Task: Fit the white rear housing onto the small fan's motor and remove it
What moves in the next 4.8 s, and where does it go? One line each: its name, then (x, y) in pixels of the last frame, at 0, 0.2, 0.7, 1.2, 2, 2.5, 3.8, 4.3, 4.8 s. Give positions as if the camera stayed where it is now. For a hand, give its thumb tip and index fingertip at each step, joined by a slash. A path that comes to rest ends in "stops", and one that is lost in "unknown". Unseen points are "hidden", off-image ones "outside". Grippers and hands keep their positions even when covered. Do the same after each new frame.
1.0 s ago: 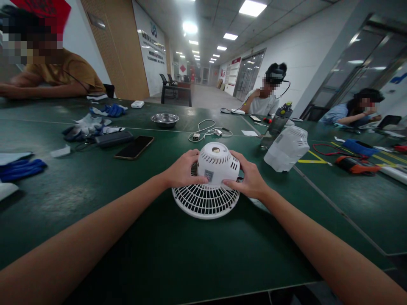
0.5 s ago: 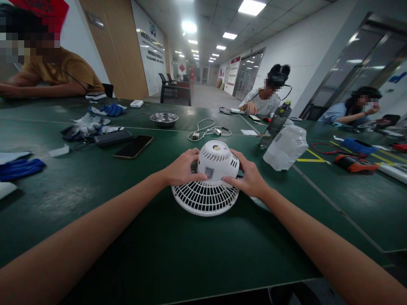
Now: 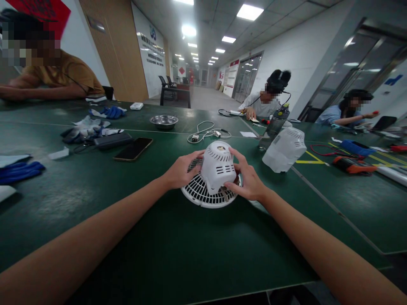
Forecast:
white fan grille with motor: (210, 186) (211, 185) (210, 185) (210, 185) (209, 179) (217, 161) (216, 161) stops
white rear motor housing: (218, 165) (217, 165) (217, 165) (219, 165) (224, 160) hidden (228, 165) (229, 167) (247, 152)
left hand: (204, 169)/(209, 149) (211, 186)/(207, 142) (214, 187)/(213, 144) (206, 169)/(205, 142) (187, 152)/(190, 155) (194, 156)/(195, 156) (197, 162)/(195, 164) (200, 160)/(199, 158) (199, 160)/(197, 159)

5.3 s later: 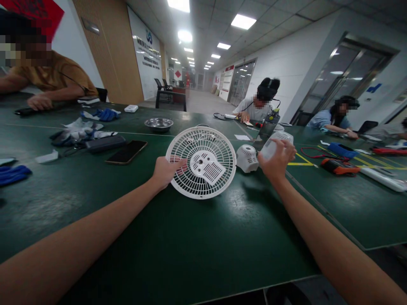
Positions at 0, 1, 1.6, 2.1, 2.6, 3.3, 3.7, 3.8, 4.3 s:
white fan grille with motor: (202, 163) (201, 163) (200, 162) (200, 163) (201, 162) (200, 162) (202, 163) (202, 164) (201, 173)
stack of white motor housings: (275, 149) (256, 141) (276, 147) (277, 148) (272, 155) (273, 152) stops
white rear motor housing: hidden hidden hidden hidden (289, 137) (230, 158) (227, 154) stops
left hand: (187, 161)/(184, 160) (186, 160)/(183, 160) (186, 160)/(183, 160) (186, 160)/(183, 161) (187, 160)/(184, 161) (186, 159)/(184, 160) (186, 158)/(183, 158) (185, 157)/(183, 159) (175, 147)/(185, 161)
right hand: (258, 154)/(271, 140) (248, 151)/(271, 142) (270, 153)/(294, 146) (279, 148)/(296, 141) (280, 147)/(303, 138) (228, 167)/(239, 159) (222, 164)/(210, 167) (220, 165)/(207, 168) (221, 173)/(225, 154)

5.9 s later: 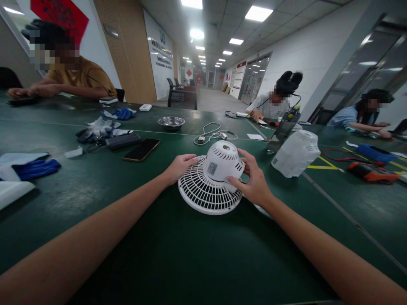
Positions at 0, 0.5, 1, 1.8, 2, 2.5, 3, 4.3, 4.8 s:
white fan grille with motor: (210, 186) (212, 194) (212, 194) (221, 188) (220, 188) (219, 187) (217, 181) (222, 161) (222, 161)
white rear motor housing: (224, 162) (225, 167) (226, 168) (226, 167) (225, 167) (227, 167) (231, 162) (232, 160) (243, 160)
left hand: (199, 159)/(200, 157) (215, 181)/(214, 164) (216, 183)/(216, 166) (219, 191)/(220, 145) (219, 190)/(221, 149) (219, 187)/(218, 148) (197, 155)/(200, 155) (205, 163)/(205, 160) (205, 162)/(203, 161)
right hand: (228, 178)/(237, 150) (231, 181)/(236, 149) (227, 185)/(235, 148) (234, 190)/(235, 151) (234, 191)/(232, 153) (236, 190)/(236, 151) (248, 174)/(242, 154) (239, 161)/(231, 166) unknown

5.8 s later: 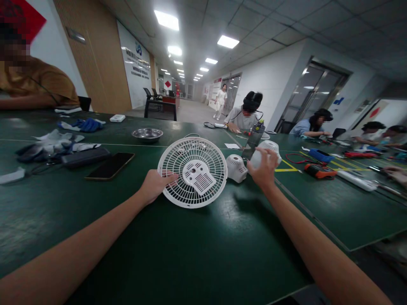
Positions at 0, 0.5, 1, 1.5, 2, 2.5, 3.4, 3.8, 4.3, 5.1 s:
white fan grille with motor: (193, 172) (193, 172) (192, 172) (195, 171) (194, 172) (195, 171) (203, 170) (188, 192) (188, 193) (188, 195)
stack of white motor housings: (265, 158) (263, 152) (242, 152) (257, 156) (252, 165) (254, 161) stops
white rear motor housing: hidden hidden hidden hidden (259, 143) (222, 166) (220, 157) (220, 157) (219, 165) (204, 167)
left hand: (179, 176)/(176, 174) (179, 175)/(177, 174) (179, 176)/(177, 174) (178, 176)/(177, 174) (178, 176)/(177, 174) (178, 176)/(176, 175) (161, 157)/(176, 169) (175, 171)/(181, 173) stops
right hand: (248, 163)/(256, 149) (254, 159)/(269, 157) (238, 164)/(250, 154) (259, 157)/(270, 149) (251, 158)/(270, 147) (223, 175)/(233, 166) (222, 173)/(223, 161) (205, 193)/(210, 170) (222, 176)/(230, 157) (210, 182)/(219, 157)

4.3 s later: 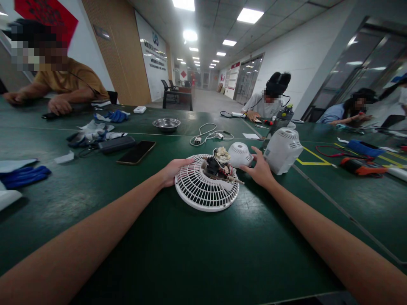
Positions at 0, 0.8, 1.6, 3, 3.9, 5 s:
white fan grille with motor: (207, 181) (208, 184) (209, 192) (213, 187) (212, 180) (217, 166)
white rear motor housing: (240, 155) (225, 155) (222, 166) (220, 167) (226, 161) (253, 155)
left hand: (195, 161)/(200, 162) (195, 161)/(200, 162) (213, 180)/(210, 164) (219, 191)/(215, 145) (189, 152)/(194, 155) (199, 161)/(197, 164)
right hand: (242, 166)/(252, 147) (231, 171)/(242, 145) (227, 183)/(230, 150) (230, 187)/(229, 152) (227, 180)/(237, 151) (249, 162)/(257, 147)

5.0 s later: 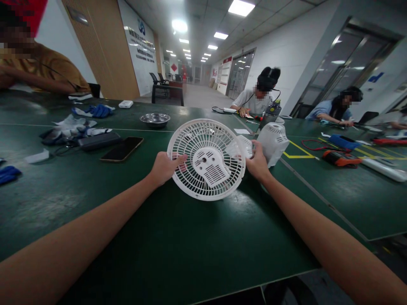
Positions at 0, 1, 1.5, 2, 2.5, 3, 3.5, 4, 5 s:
white fan grille with motor: (207, 160) (204, 159) (205, 159) (205, 159) (205, 159) (205, 159) (205, 160) (204, 157) (197, 174)
stack of white motor housings: (272, 143) (279, 130) (257, 134) (272, 140) (274, 140) (270, 147) stops
white rear motor housing: hidden hidden hidden hidden hidden (289, 121) (234, 154) (226, 150) (226, 150)
left hand: (188, 156)/(185, 159) (186, 157)/(185, 161) (186, 157)/(185, 161) (186, 157)/(185, 161) (186, 157)/(185, 160) (186, 157)/(185, 161) (187, 158)/(185, 158) (183, 153)/(181, 158) (177, 150)/(187, 156)
right hand: (238, 156)/(245, 141) (265, 142)/(280, 140) (248, 148)/(263, 142) (272, 142)/(285, 137) (276, 140)/(293, 132) (279, 138)/(303, 126) (230, 160)/(239, 152) (230, 155)/(226, 158) (215, 177)/(219, 158)

